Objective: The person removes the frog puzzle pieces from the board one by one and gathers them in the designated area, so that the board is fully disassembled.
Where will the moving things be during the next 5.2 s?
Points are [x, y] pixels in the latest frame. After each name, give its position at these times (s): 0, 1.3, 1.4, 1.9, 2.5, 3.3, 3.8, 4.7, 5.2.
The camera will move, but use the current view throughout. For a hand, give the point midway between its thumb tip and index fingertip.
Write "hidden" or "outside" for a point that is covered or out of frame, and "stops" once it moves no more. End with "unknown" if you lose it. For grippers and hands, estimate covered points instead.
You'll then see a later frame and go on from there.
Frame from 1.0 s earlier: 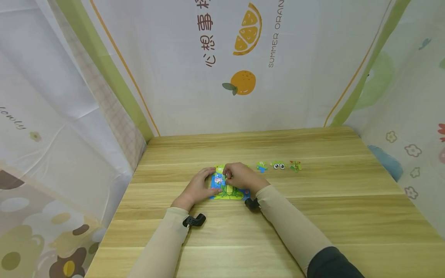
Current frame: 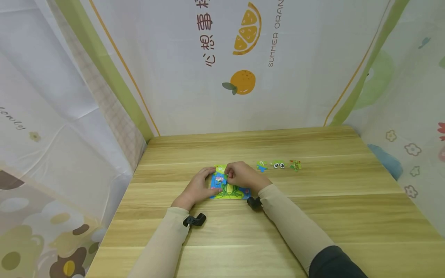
blue puzzle piece with pink lotus: [220, 179] [242, 176] [244, 176] [256, 175] [265, 176] [264, 179] [264, 179] [263, 181] hidden
right hand: [224, 178] [245, 175] [247, 175] [259, 174] [268, 176] [266, 178] [266, 179] [254, 175] [240, 179]

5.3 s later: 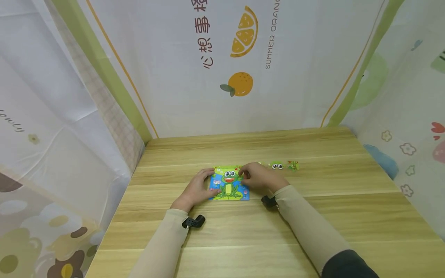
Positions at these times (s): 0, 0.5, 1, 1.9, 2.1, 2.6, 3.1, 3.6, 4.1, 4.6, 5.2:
frog mouth puzzle piece: [229, 182] [229, 182] [229, 182] [229, 182] [229, 181] [229, 180] [228, 179] [231, 181] [243, 180] [254, 178] [267, 175]
right hand: [237, 180] [229, 182] [229, 182] [229, 182] [229, 182] [230, 179] [230, 178] [232, 178] [244, 177] [256, 175] [267, 173]

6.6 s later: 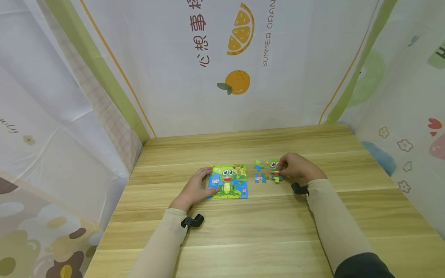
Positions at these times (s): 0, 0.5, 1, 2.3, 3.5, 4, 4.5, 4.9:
right hand: [277, 173] [277, 174] [277, 172] [252, 176] [238, 179] [238, 179] [238, 179] [238, 175]

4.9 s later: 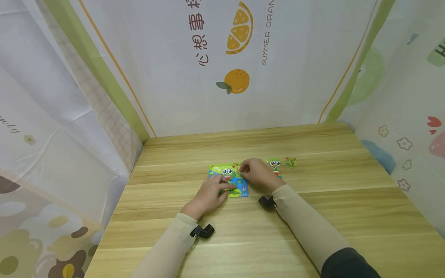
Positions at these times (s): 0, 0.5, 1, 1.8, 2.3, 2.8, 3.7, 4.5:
blue and green edge puzzle piece: [237, 179] [236, 178] [237, 178] [242, 176] [251, 175] [263, 172] [287, 169] [292, 174]
left hand: [230, 191] [229, 191] [230, 191] [229, 191] [225, 187] [215, 180] [210, 183] [210, 185]
right hand: [237, 174] [238, 175] [238, 173] [244, 171] [251, 170] [265, 166] [289, 164] [295, 170]

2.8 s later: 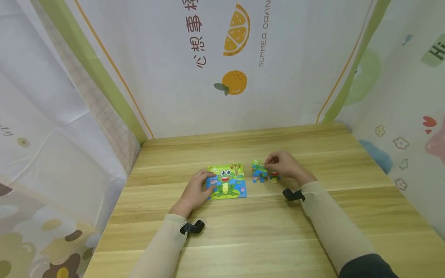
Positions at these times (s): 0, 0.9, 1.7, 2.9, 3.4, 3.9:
blue and green edge puzzle piece: [261, 172] [285, 170] [291, 174] stops
right hand: [263, 167] [287, 165] [293, 170] [284, 164] [262, 165] [243, 170]

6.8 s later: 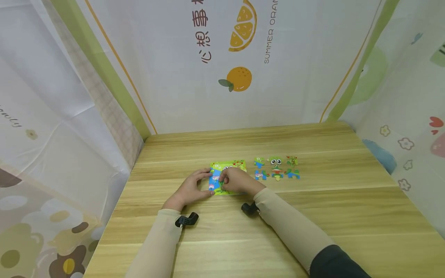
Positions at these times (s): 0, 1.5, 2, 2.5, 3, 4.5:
lily pad corner puzzle piece: [216, 189] [218, 185] [226, 182] [243, 183] [256, 186] [261, 189]
right hand: [218, 186] [219, 182] [228, 180] [243, 181] [257, 183] [261, 187]

